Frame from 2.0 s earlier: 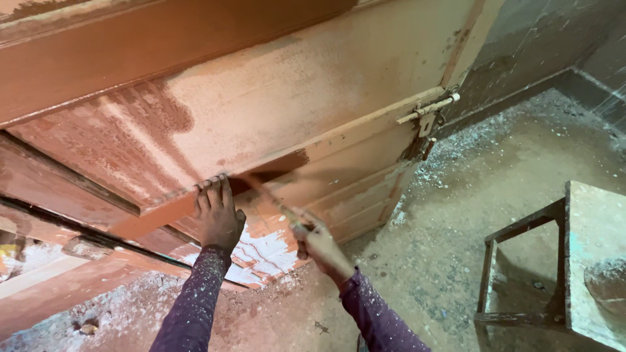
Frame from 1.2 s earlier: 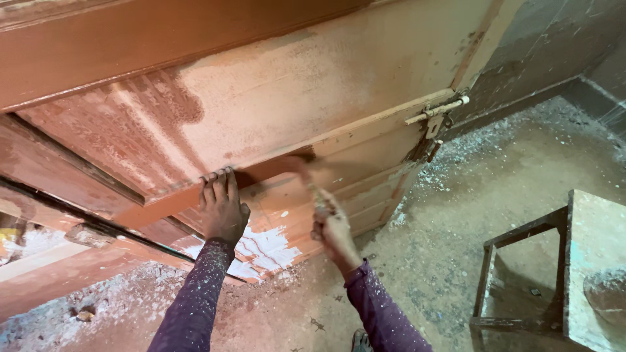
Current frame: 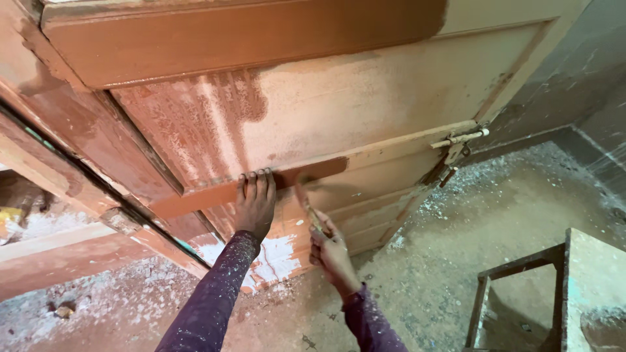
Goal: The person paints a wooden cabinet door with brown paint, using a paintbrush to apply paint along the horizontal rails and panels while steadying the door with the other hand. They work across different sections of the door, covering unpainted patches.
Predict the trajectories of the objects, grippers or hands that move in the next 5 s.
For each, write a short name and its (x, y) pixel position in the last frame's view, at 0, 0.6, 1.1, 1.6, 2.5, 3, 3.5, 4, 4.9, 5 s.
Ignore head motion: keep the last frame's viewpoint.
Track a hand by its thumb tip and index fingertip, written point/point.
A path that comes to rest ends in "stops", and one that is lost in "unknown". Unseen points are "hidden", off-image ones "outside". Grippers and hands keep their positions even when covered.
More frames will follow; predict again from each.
wooden-handled paintbrush: (309, 208) (314, 208) (361, 191) (337, 195) (330, 200) (283, 206) (229, 235) (217, 238) (188, 239) (208, 229)
left hand: (270, 194)/(266, 170) (279, 196)/(279, 168) (287, 190)/(285, 164) (291, 190)/(284, 163) (243, 200)/(236, 171) (231, 204)/(228, 177) (194, 218)/(194, 189) (156, 230)/(149, 197) (128, 244)/(114, 216) (144, 244)/(134, 212)
right hand: (313, 230)/(314, 209) (315, 226)/(318, 210) (358, 217)/(363, 200) (347, 222)/(345, 203) (324, 224)/(330, 208) (289, 238)/(286, 219) (228, 255)/(229, 241) (207, 258)/(217, 240) (194, 262)/(198, 242) (215, 256)/(219, 239)

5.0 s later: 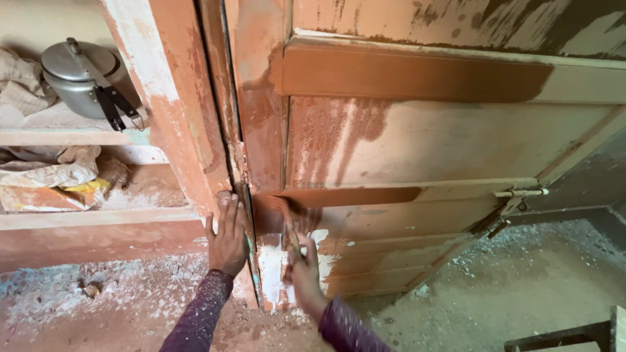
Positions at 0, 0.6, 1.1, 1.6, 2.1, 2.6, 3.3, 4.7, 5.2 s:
wooden-handled paintbrush: (291, 229) (303, 227) (303, 238) (334, 230) (369, 226) (314, 231) (327, 230) (330, 239) (363, 227)
left hand: (239, 230)/(238, 199) (262, 227)/(265, 197) (297, 223)/(295, 195) (307, 215)/(313, 186) (319, 218)/(318, 186) (287, 226)/(296, 192) (264, 239)/(269, 207) (289, 237)/(288, 204) (301, 243)/(300, 209)
right hand: (293, 254)/(297, 239) (301, 253)/(306, 241) (301, 250)/(304, 243) (330, 253)/(335, 242) (357, 248)/(362, 246) (317, 255)/(320, 241) (320, 246)/(326, 235) (328, 257)/(329, 248) (366, 247)/(365, 239)

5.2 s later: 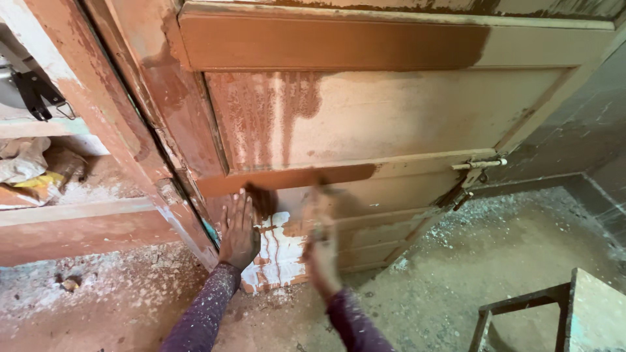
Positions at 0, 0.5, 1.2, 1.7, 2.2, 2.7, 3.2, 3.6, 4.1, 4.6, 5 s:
wooden-handled paintbrush: (315, 207) (356, 202) (339, 209) (343, 208) (334, 208) (333, 209) (335, 210) (337, 211) (303, 210) (279, 213) (196, 225)
left hand: (252, 227)/(248, 192) (276, 215)/(274, 181) (305, 210)/(299, 178) (306, 213)/(293, 184) (306, 205)/(289, 181) (287, 218)/(270, 192) (270, 213)/(254, 184) (243, 218)/(226, 189) (224, 226)/(204, 196) (197, 230)/(173, 200) (180, 237)/(154, 208)
right hand: (318, 227)/(318, 219) (351, 222)/(357, 211) (341, 229)/(343, 220) (341, 226)/(343, 215) (335, 225)/(337, 215) (333, 224)/(337, 212) (326, 230)/(331, 217) (327, 230)/(336, 215) (294, 234)/(302, 221) (273, 233)/(280, 224) (204, 248)/(213, 229)

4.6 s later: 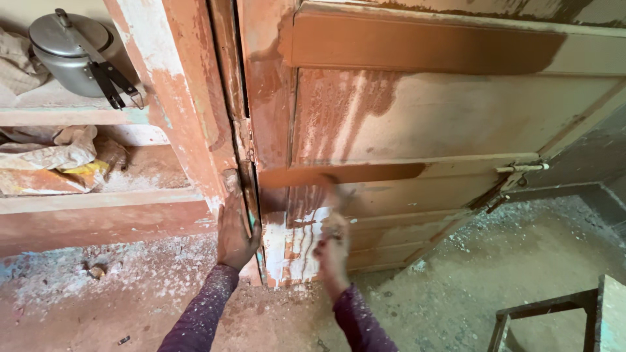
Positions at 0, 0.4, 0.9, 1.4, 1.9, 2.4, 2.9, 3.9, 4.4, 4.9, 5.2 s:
wooden-handled paintbrush: (333, 207) (257, 216) (252, 211) (252, 211) (298, 214) (361, 213) (422, 198) (429, 196) (434, 196) (433, 197) (409, 203)
left hand: (258, 220)/(238, 190) (243, 225)/(221, 196) (242, 227)/(220, 196) (250, 223)/(227, 194) (286, 222)/(269, 191) (322, 227)/(309, 198) (345, 225)/(332, 197) (357, 232)/(344, 207) (352, 227)/(341, 200) (345, 229)/(335, 203) (352, 237)/(343, 210)
right hand: (327, 226)/(332, 218) (264, 237)/(271, 220) (257, 235)/(259, 217) (259, 239)/(261, 221) (303, 232)/(303, 222) (361, 224)/(360, 220) (415, 216)/(418, 208) (421, 217)/(425, 207) (425, 216)/(430, 208) (430, 216)/(430, 207) (416, 224)/(415, 208)

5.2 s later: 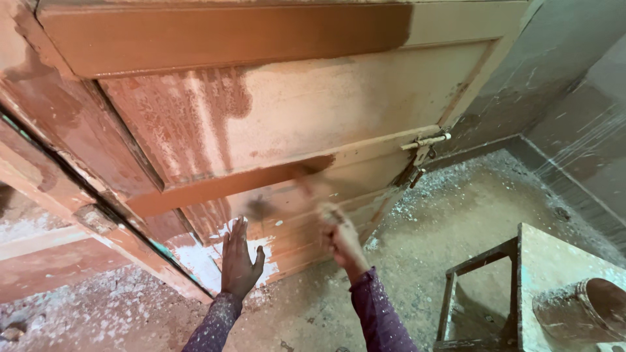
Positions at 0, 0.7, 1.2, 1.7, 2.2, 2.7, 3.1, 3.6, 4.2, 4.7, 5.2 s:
wooden-handled paintbrush: (317, 198) (356, 188) (335, 194) (319, 195) (322, 195) (311, 198) (268, 211) (282, 209) (335, 176) (381, 95) (398, 82)
left hand: (260, 247)/(244, 221) (286, 234)/(270, 207) (291, 233)/(275, 207) (279, 242)/(260, 217) (262, 248)/(243, 224) (242, 256)/(220, 231) (209, 263)/(185, 237) (220, 222)/(200, 195) (309, 183)/(300, 178) (393, 116)/(387, 117) (409, 101)/(402, 103)
right hand: (327, 220)/(325, 203) (347, 206)/(350, 198) (332, 212)/(333, 201) (323, 216)/(322, 200) (323, 213)/(323, 204) (304, 225)/(310, 210) (268, 237)/(274, 218) (288, 224)/(288, 220) (344, 200)/(343, 184) (382, 157)/(400, 108) (391, 130)/(423, 90)

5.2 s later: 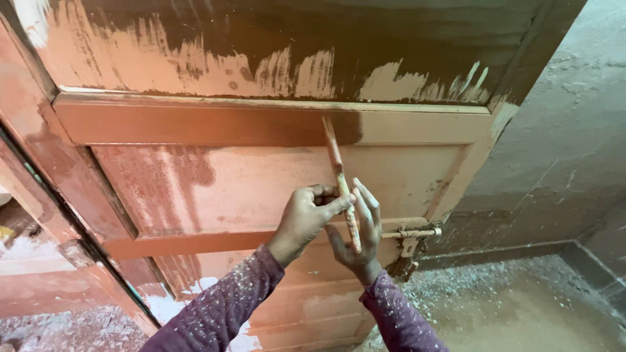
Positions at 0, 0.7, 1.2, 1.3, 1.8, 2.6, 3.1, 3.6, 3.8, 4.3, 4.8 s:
wooden-handled paintbrush: (340, 178) (177, 168) (118, 173) (87, 163) (108, 161) (166, 158) (158, 169) (253, 168) (257, 166) (298, 167) (352, 162)
left hand: (349, 197)/(350, 197) (89, 164)/(81, 150) (52, 175)/(38, 159) (48, 173)/(37, 156) (41, 171)/(28, 153) (48, 178)/(40, 154) (97, 181)/(86, 154) (166, 173)/(154, 147) (173, 171)/(164, 140) (252, 130)/(246, 96) (315, 156)/(302, 102)
right hand: (330, 221)/(357, 189) (172, 174)/(175, 158) (104, 166)/(105, 146) (84, 164)/(82, 150) (106, 165)/(105, 146) (166, 159)/(161, 135) (156, 169)/(162, 141) (242, 165)/(251, 140) (250, 164)/(256, 139) (290, 164)/(300, 140) (350, 157)/(362, 135)

